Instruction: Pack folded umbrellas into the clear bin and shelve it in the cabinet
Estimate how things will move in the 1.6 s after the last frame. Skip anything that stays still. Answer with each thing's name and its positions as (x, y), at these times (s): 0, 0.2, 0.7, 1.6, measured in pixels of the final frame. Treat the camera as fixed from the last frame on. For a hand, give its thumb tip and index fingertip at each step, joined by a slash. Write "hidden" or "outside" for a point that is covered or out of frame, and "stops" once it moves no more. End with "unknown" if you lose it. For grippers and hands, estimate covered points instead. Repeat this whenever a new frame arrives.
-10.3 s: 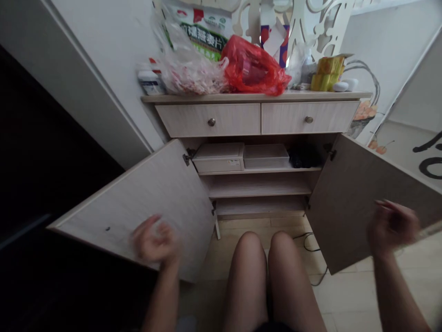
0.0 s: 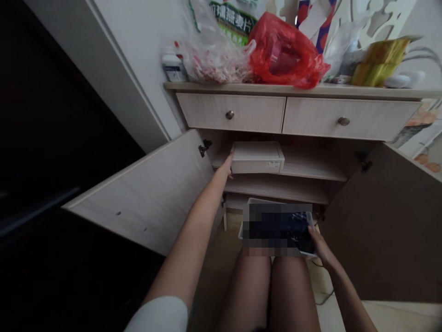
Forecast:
clear plastic bin: (278, 229) (279, 229) (318, 212) (302, 202)
white plastic storage box: (257, 158) (259, 159) (241, 168) (238, 185)
left hand: (234, 151)/(233, 160) (236, 153)/(239, 159) (210, 167)/(217, 172) (205, 180)/(209, 183)
right hand: (309, 226)/(299, 224) (308, 225)/(300, 224) (352, 217)/(339, 217) (334, 197)/(323, 200)

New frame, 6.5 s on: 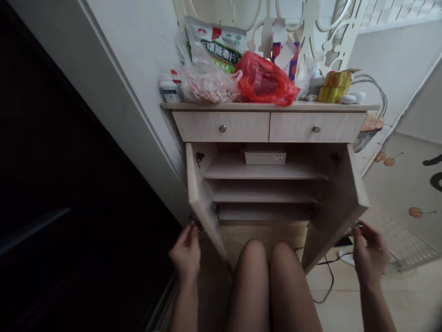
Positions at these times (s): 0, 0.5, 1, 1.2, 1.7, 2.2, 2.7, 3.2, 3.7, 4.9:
left cabinet door: (206, 207) (231, 187) (230, 183) (230, 182) (230, 182) (230, 183) (230, 183) (230, 183) (229, 183) (212, 202)
right cabinet door: (336, 207) (304, 188) (303, 184) (304, 182) (303, 182) (304, 183) (304, 183) (304, 183) (302, 184) (325, 202)
left hand: (195, 227)/(192, 223) (258, 182)/(259, 181) (261, 173)/(262, 172) (262, 171)/(263, 171) (262, 170)/(263, 168) (252, 182)/(251, 174) (250, 182)/(251, 172) (257, 180)/(257, 172) (262, 168)/(263, 168) (211, 219)/(210, 217)
right hand: (353, 227)/(357, 223) (279, 177)/(281, 180) (272, 167)/(274, 170) (272, 165)/(273, 168) (271, 162)/(272, 166) (281, 182)/(282, 171) (283, 184)/(284, 169) (279, 180)/(279, 170) (272, 167)/(272, 168) (331, 218)/(333, 217)

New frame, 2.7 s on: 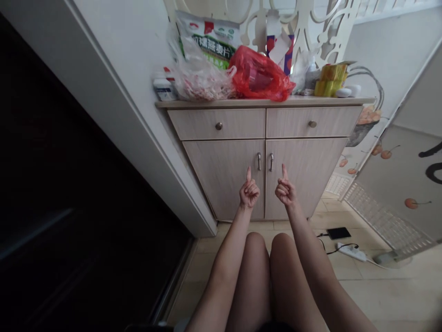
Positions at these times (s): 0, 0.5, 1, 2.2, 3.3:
left cabinet door: (229, 182) (229, 182) (227, 180) (210, 200) (165, 204)
right cabinet door: (302, 180) (302, 180) (299, 179) (321, 196) (359, 202)
left hand: (248, 179)/(248, 169) (254, 177)/(254, 169) (260, 165)/(260, 165) (210, 216)/(209, 215) (206, 211)/(195, 199)
right hand: (279, 180)/(281, 165) (276, 176)/(276, 167) (269, 163)/(270, 165) (327, 211)/(328, 210) (345, 220)/(343, 206)

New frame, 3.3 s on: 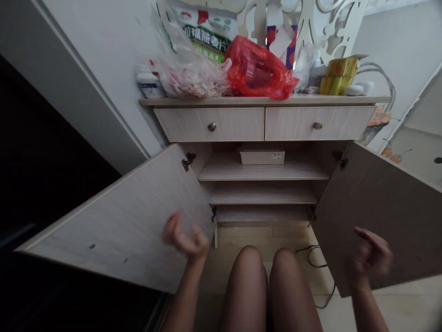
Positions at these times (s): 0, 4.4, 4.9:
white plastic storage box: (262, 155) (218, 158) (217, 158)
left hand: (194, 228)/(181, 214) (219, 166)/(219, 161) (220, 167)/(219, 161)
right hand: (360, 242)/(355, 222) (269, 165)/(270, 159) (273, 156)/(270, 147)

